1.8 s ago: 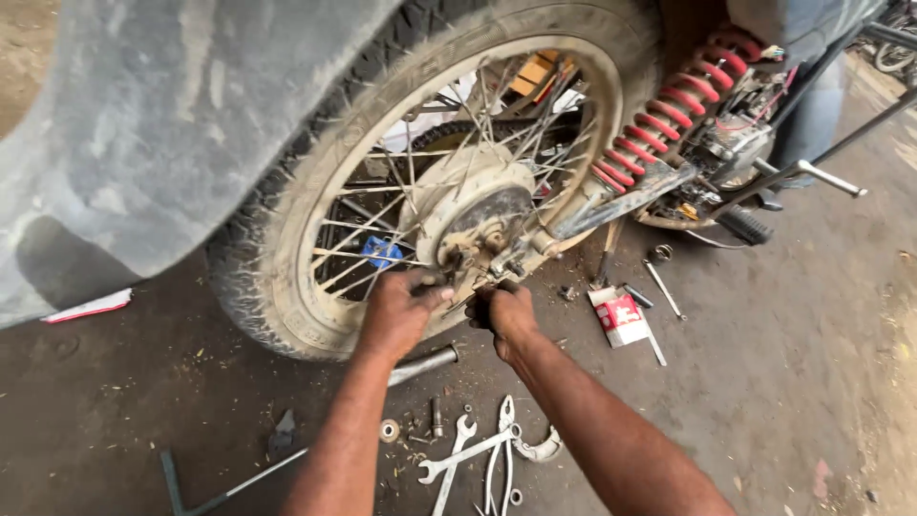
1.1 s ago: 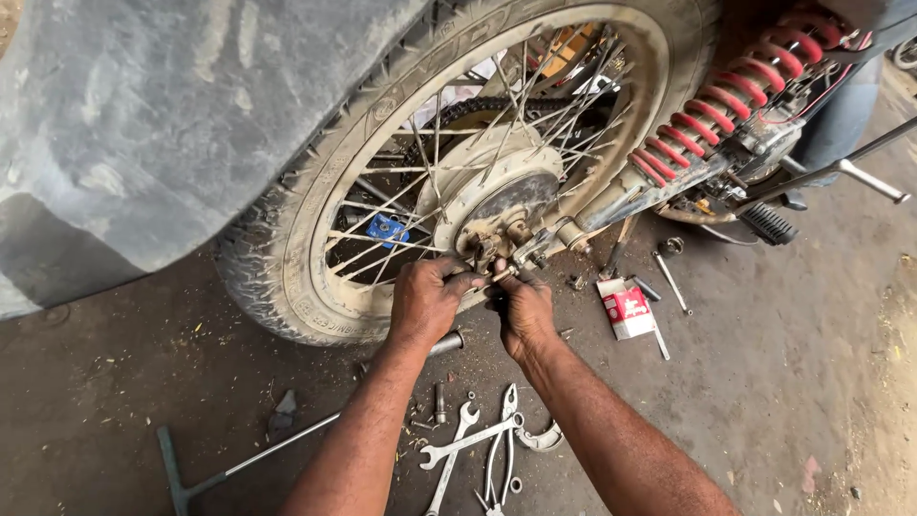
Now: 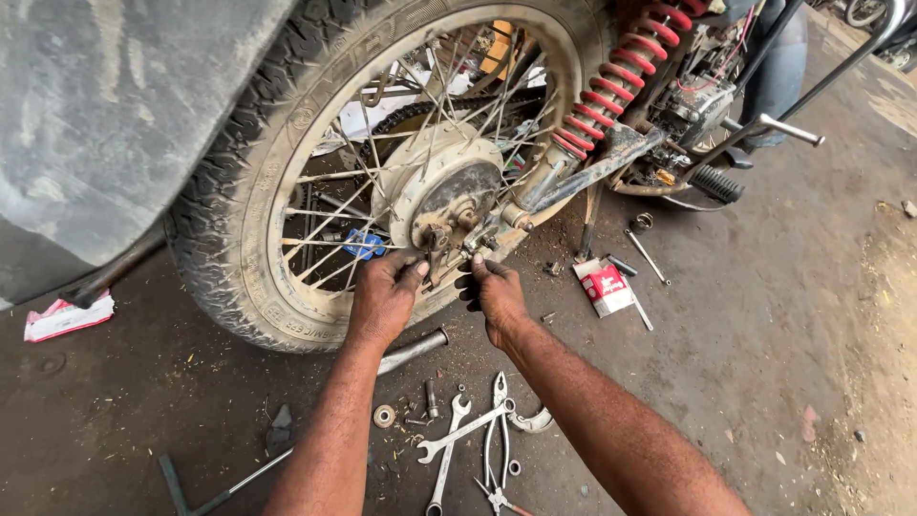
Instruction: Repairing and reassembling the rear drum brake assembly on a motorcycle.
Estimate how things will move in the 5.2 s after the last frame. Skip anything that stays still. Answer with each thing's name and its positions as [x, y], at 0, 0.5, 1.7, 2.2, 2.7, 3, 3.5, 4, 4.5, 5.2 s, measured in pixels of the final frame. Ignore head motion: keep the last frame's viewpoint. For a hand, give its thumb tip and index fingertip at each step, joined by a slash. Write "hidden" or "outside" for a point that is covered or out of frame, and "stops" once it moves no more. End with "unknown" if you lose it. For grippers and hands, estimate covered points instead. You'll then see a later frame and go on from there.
silver combination wrench: [466, 430] [466, 430] [466, 430] [454, 438] [560, 339] [520, 258] [480, 254] [449, 266] [483, 317] [512, 363]
rusty brake lever arm: [437, 254] [432, 243] [417, 240] [420, 244] [425, 248] [417, 246] [406, 251] [414, 249] [403, 249] [421, 256]
left hand: [426, 266]/[426, 264] [435, 259]/[430, 258] [426, 251]/[409, 249] [427, 252]/[402, 253] [424, 270]/[365, 222] [416, 267]/[353, 220] [421, 261]/[358, 221] [421, 258]/[356, 218] [418, 266]/[356, 229] [414, 284]/[361, 218]
right hand: [470, 260]/[460, 273] [471, 266]/[461, 283] [474, 287]/[471, 294] [489, 445]/[469, 415] [541, 394]/[550, 369] [526, 325]/[533, 291] [506, 323]/[502, 302] [544, 314]/[572, 314] [562, 312]/[560, 306] [530, 411]/[544, 395]

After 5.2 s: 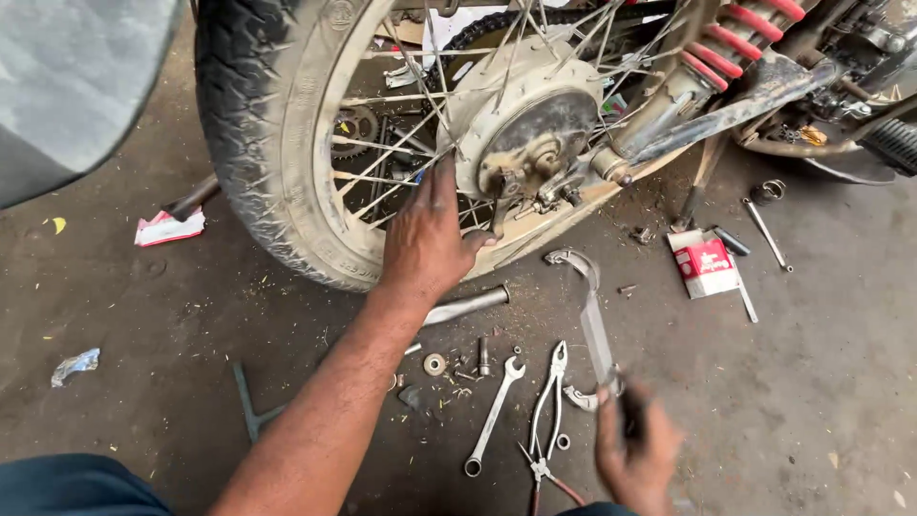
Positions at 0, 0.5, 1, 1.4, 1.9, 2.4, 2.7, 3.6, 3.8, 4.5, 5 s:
silver combination wrench: [598, 341] [567, 367] stops
small steel bolt: [466, 376] [466, 376] [451, 351] [440, 331] [426, 306] hidden hidden hidden hidden hidden hidden
left hand: [493, 235]/[444, 156] [498, 241]/[440, 155] [505, 242]/[440, 163] [468, 279]/[448, 236] [438, 281]/[444, 277] [476, 259]/[472, 230] [489, 245]/[484, 230] [516, 230]/[506, 215] [517, 232]/[509, 215] [515, 224]/[494, 207] [518, 206]/[510, 206]
right hand: [605, 390]/[624, 377] [564, 386]/[577, 387] [474, 394]/[469, 382] [474, 354]/[478, 354] [518, 258]/[514, 253] [518, 236]/[519, 234] [521, 228]/[521, 228] [547, 212]/[528, 218] [538, 212]/[523, 221] [542, 230]/[526, 243] [541, 227]/[559, 238]

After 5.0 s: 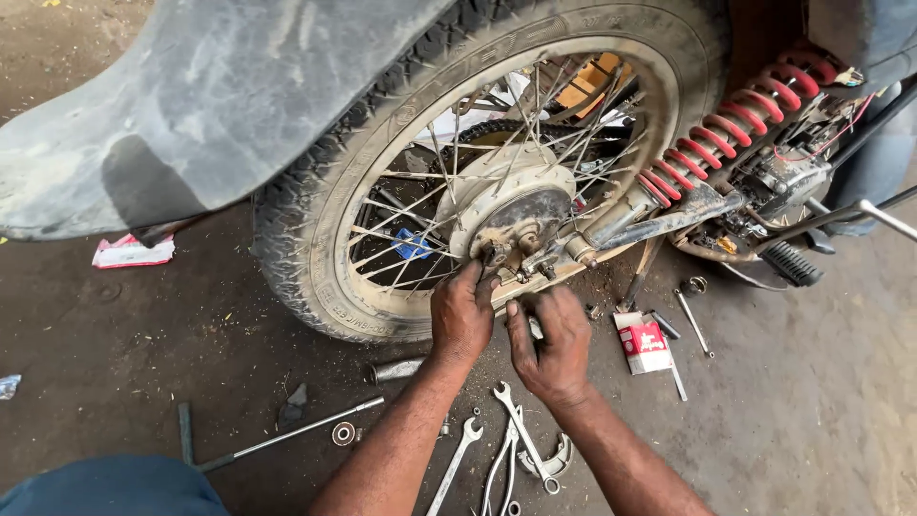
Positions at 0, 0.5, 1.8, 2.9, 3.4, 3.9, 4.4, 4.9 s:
left hand: [495, 277]/[488, 276] [492, 274]/[485, 263] [491, 271]/[480, 276] [468, 315]/[450, 280] [465, 315]/[452, 296] [476, 311]/[463, 297] [477, 308]/[466, 293] [478, 283]/[460, 281]
right hand: [516, 298]/[531, 309] [510, 253]/[509, 241] [505, 263]/[505, 243] [492, 299]/[500, 290] [496, 282]/[494, 288] [497, 285]/[501, 288] [498, 284]/[500, 287] [491, 411]/[488, 389]

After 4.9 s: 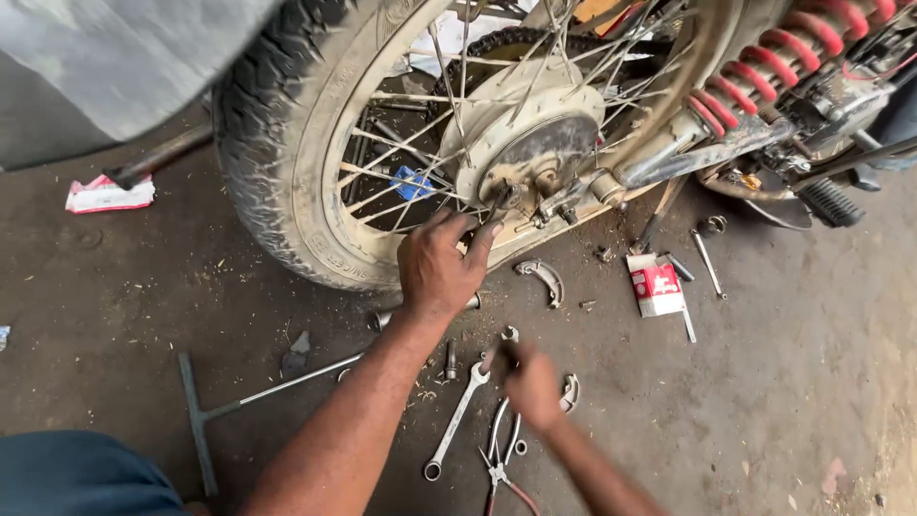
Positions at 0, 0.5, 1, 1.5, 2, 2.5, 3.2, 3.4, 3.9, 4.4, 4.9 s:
larger silver combination wrench: [456, 420] [467, 411] [628, 390] [721, 261] [681, 264] [595, 268] [636, 289] [615, 335] [434, 450] [446, 433] [446, 433]
rusty brake lever arm: [496, 206] [502, 217] [509, 208] [503, 204] [502, 207] [501, 211] [495, 205] [495, 218] stops
left hand: [491, 230]/[470, 227] [489, 226]/[472, 226] [510, 227]/[490, 226] [507, 217]/[488, 220] [507, 218]/[486, 225] [505, 217]/[479, 227] [491, 220]/[474, 219] [485, 249]/[468, 230] [478, 256]/[467, 244] [471, 272]/[461, 239] [485, 255]/[478, 241]
right hand: [501, 360]/[498, 337] [449, 473]/[433, 461] [602, 414]/[609, 380] [647, 329]/[675, 298] [607, 324]/[619, 298] [615, 333]/[619, 318] [594, 324]/[599, 301] [615, 382]/[612, 369] [462, 449]/[475, 438] [505, 243]/[501, 242] [511, 236]/[507, 231]

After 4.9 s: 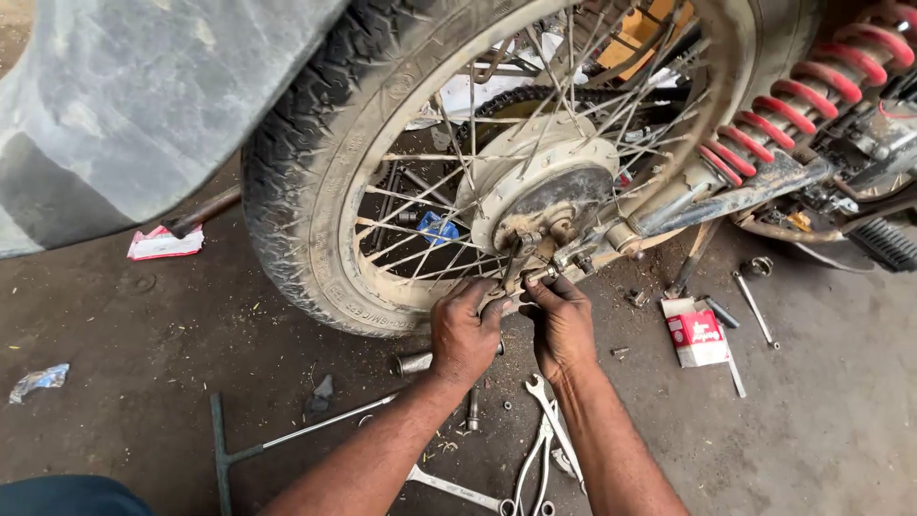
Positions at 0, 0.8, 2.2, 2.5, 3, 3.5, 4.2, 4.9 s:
left hand: [504, 298]/[497, 283] [499, 300]/[491, 282] [438, 287]/[449, 271] [438, 296]/[453, 276] [509, 244]/[509, 236] [516, 233]/[520, 223] [505, 223]/[516, 219] [517, 239]/[524, 228]
right hand: [531, 279]/[527, 273] [523, 280]/[520, 281] [527, 315]/[527, 314] [456, 409]/[461, 393] [465, 410]/[470, 392] [473, 432]/[473, 407] [468, 487]/[468, 470] [514, 398]/[520, 391]

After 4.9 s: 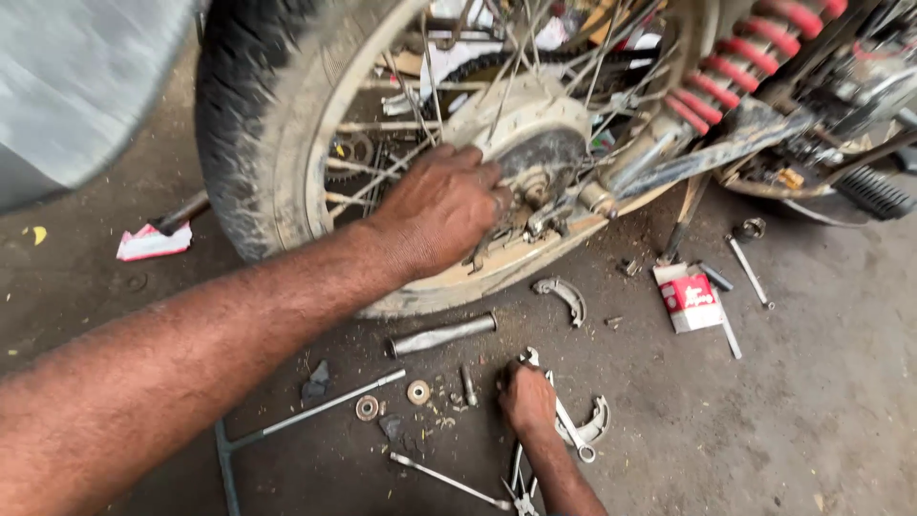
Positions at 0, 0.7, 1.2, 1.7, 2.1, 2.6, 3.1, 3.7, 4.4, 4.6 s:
left hand: [480, 210]/[487, 197] [477, 211]/[474, 213] [467, 206]/[484, 193] [464, 208]/[465, 206] [468, 214]/[465, 204] [459, 211]/[468, 198] [460, 219]/[463, 203] [467, 221]/[473, 203] [464, 228]/[464, 203] [461, 230]/[461, 203]
right hand: [502, 380]/[509, 372] [514, 241]/[529, 219] [505, 228]/[518, 208] [502, 225]/[512, 206] [505, 225]/[523, 211] [498, 230]/[518, 216] [499, 230]/[517, 215] stops

